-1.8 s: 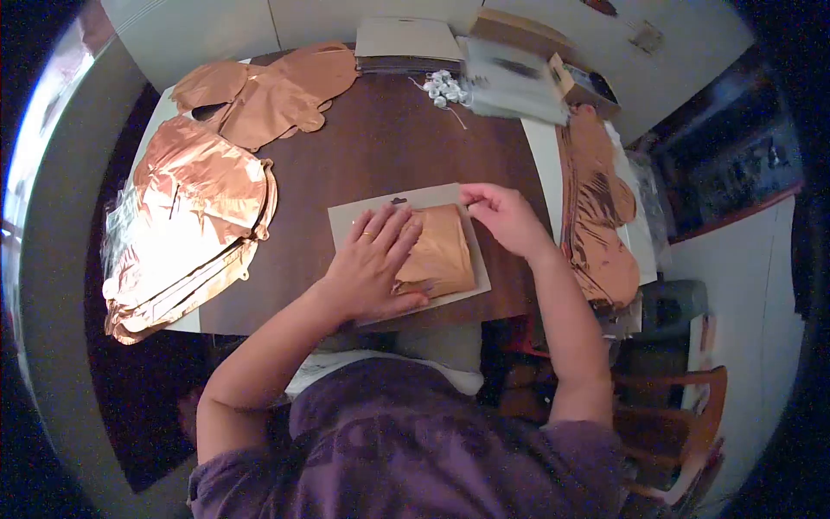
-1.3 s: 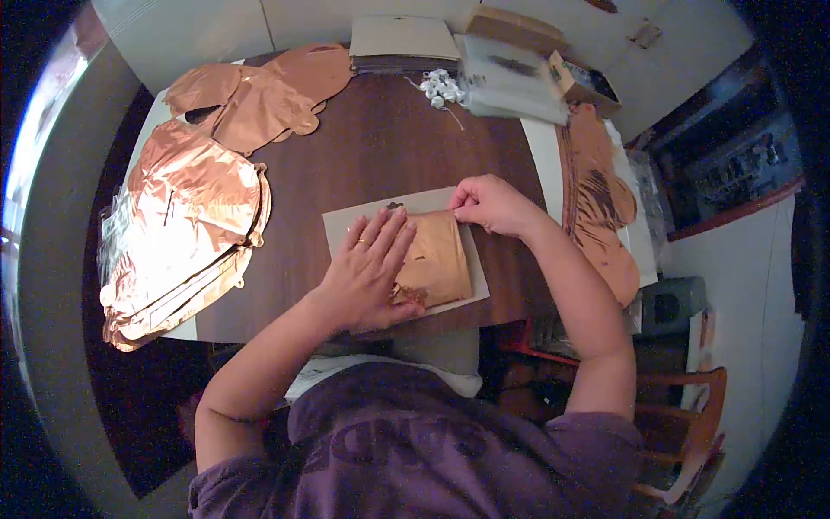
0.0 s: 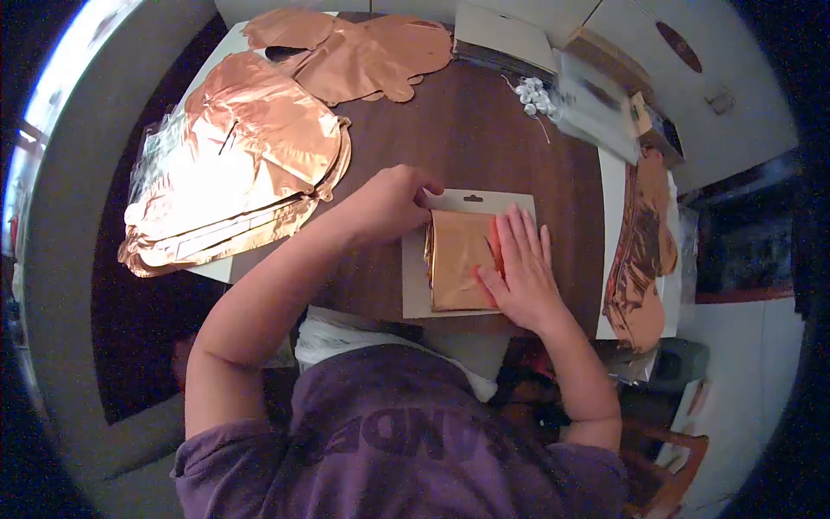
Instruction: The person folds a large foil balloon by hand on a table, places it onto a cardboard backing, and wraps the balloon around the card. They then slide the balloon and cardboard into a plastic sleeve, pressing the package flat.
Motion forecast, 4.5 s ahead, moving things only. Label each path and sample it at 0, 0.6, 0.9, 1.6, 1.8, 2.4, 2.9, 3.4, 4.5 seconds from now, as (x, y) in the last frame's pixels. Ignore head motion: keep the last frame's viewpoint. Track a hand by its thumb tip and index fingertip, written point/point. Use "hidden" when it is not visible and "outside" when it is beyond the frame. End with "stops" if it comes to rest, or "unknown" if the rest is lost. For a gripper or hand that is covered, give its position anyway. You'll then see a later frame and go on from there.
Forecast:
left hand: (424, 216)/(433, 193) (431, 224)/(428, 197) (435, 229)/(429, 214) (431, 221)/(425, 220) (430, 219)/(425, 221) (430, 216)/(420, 219) (426, 210)/(418, 221) (426, 220)/(416, 203) (406, 284)/(417, 243)
right hand: (478, 270)/(504, 215) (477, 273)/(503, 213) (476, 272)/(501, 212) (441, 263)/(460, 206) (437, 266)/(459, 208) (447, 256)/(460, 202) (437, 259)/(456, 204) (436, 258)/(463, 203) (436, 240)/(427, 208)

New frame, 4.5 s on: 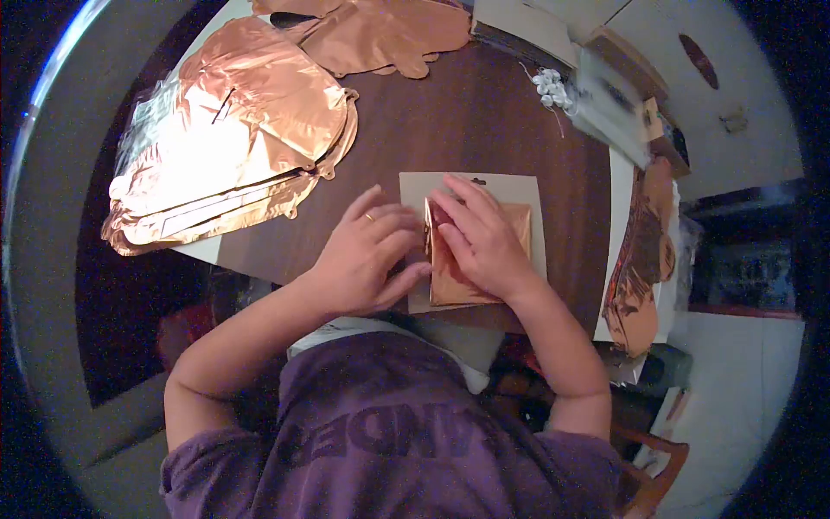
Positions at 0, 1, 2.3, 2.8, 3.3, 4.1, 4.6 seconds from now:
folded copper foil balloon: (477, 254) (494, 253) (481, 250) stops
left hand: (411, 275)/(425, 231) (488, 304)/(484, 214) (483, 306)/(486, 218) (435, 310)/(445, 220) (447, 294)/(460, 229) (436, 206)/(431, 196) (429, 204)/(424, 184)
right hand: (445, 229)/(439, 195) (535, 207)/(527, 203) (480, 256)/(509, 208) stops

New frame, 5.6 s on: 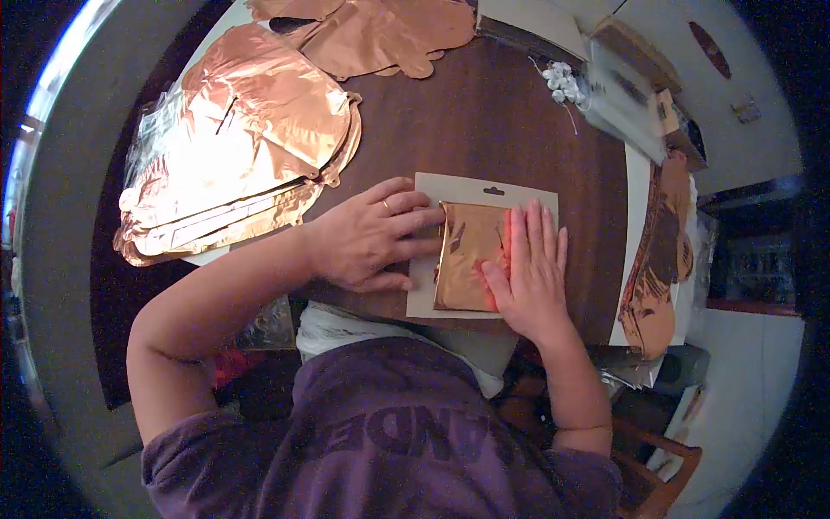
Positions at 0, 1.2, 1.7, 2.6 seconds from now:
left hand: (409, 287)/(441, 243) (439, 209)/(431, 206) (459, 209)/(440, 226) (464, 288)/(472, 221)

